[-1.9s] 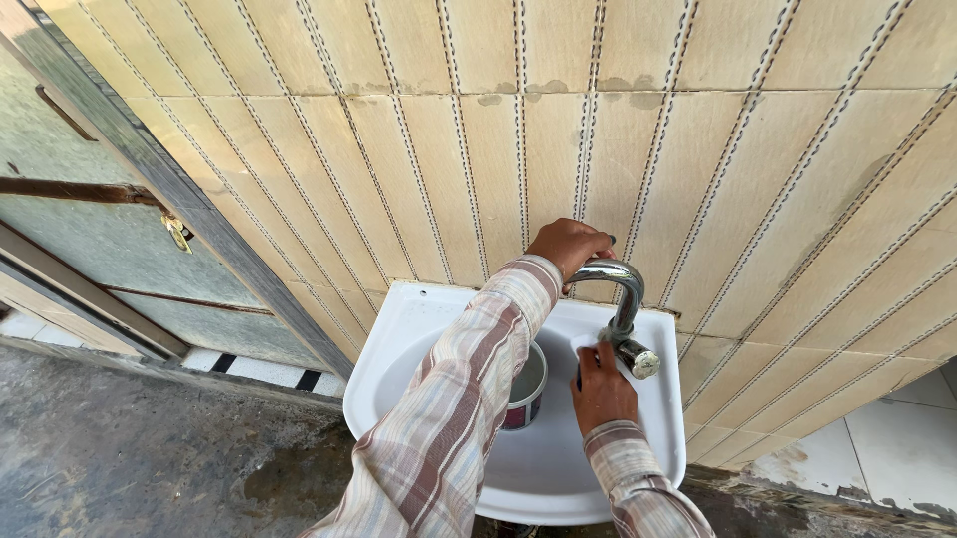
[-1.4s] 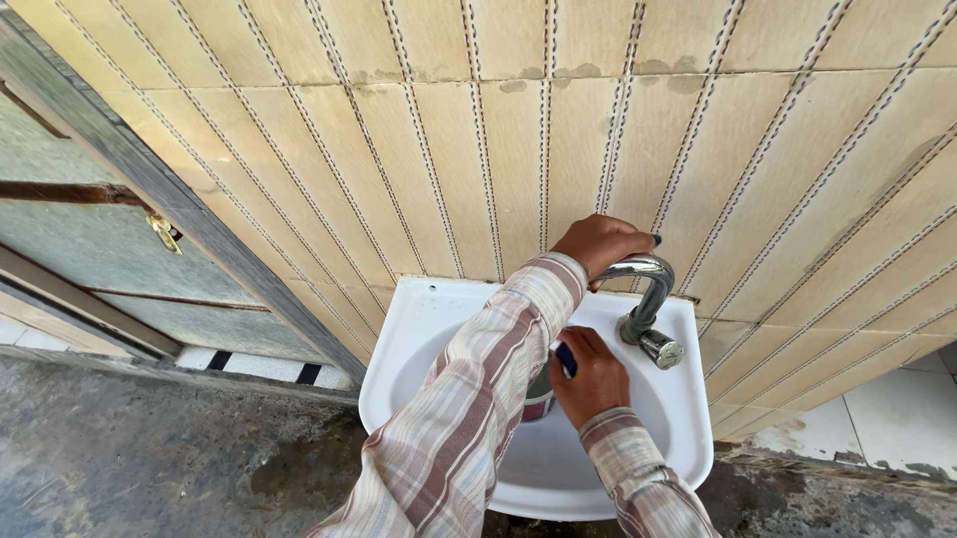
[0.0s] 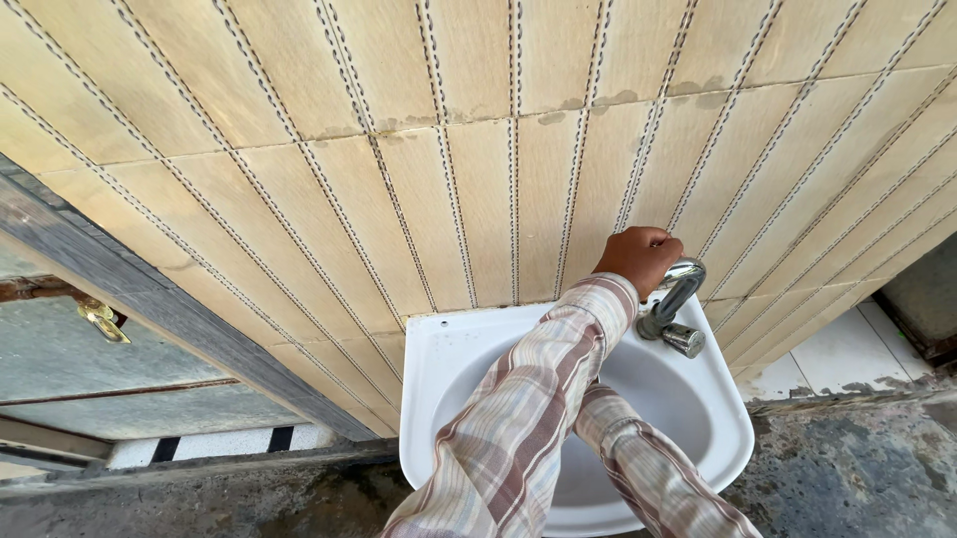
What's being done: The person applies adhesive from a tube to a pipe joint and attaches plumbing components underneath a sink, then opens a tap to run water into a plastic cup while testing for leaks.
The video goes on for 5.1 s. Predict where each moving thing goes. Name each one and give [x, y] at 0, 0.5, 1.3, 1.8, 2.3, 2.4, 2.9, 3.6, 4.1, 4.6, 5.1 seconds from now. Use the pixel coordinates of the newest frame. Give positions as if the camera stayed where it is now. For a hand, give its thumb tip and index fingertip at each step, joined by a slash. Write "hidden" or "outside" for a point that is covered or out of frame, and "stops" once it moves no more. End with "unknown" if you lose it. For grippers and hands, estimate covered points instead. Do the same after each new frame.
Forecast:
small blue-handled brush with white bristles: [678, 337] [717, 315] [734, 319] [690, 388] [627, 387] [615, 387] [641, 450] [599, 460] [616, 436] [614, 350] [622, 389]
right hand: [584, 385]/[584, 361] [716, 323]/[723, 298] [729, 334]/[727, 318] [687, 389]/[683, 375] [580, 401]/[573, 378] [623, 400]/[609, 378] [657, 456]/[644, 443] [608, 468]/[594, 456] [614, 455]/[614, 445] [602, 362]/[597, 351] [568, 392]/[563, 371]

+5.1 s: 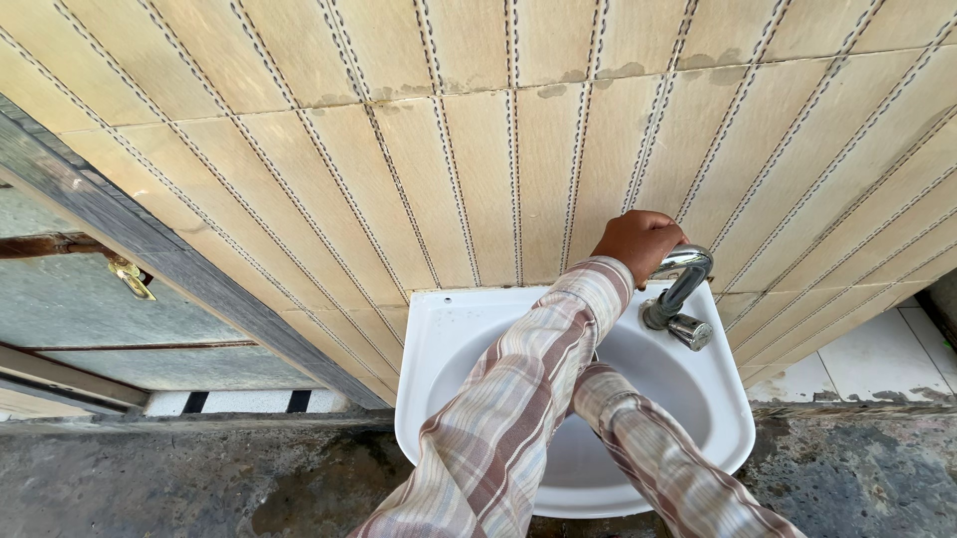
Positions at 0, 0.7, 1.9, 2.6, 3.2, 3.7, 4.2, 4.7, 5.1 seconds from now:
small blue-handled brush with white bristles: [618, 378] [626, 427] [619, 419] [591, 452] [561, 467] [680, 385] [643, 420] [606, 456] [722, 339]
right hand: [564, 378]/[561, 357] [630, 410]/[642, 411] [615, 423]/[615, 413] [586, 444]/[583, 447] [565, 491]/[555, 477] [671, 400]/[674, 389] [554, 368]/[552, 348] [602, 451]/[595, 449] [720, 346]/[712, 331]

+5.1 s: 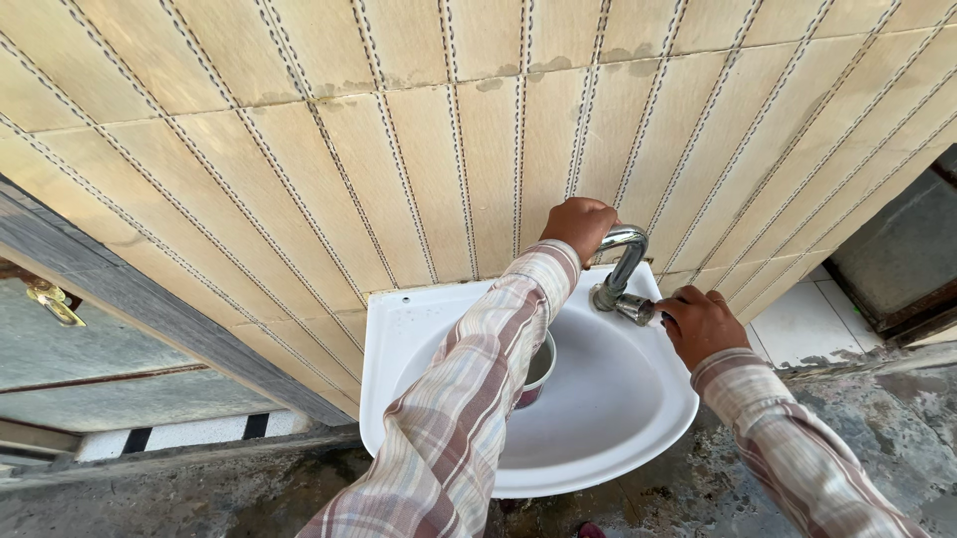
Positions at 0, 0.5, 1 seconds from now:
small blue-handled brush with white bristles: [667, 318] [679, 293] [667, 275]
right hand: [666, 325]/[658, 313] [680, 301]/[674, 285] [663, 280]/[658, 266]

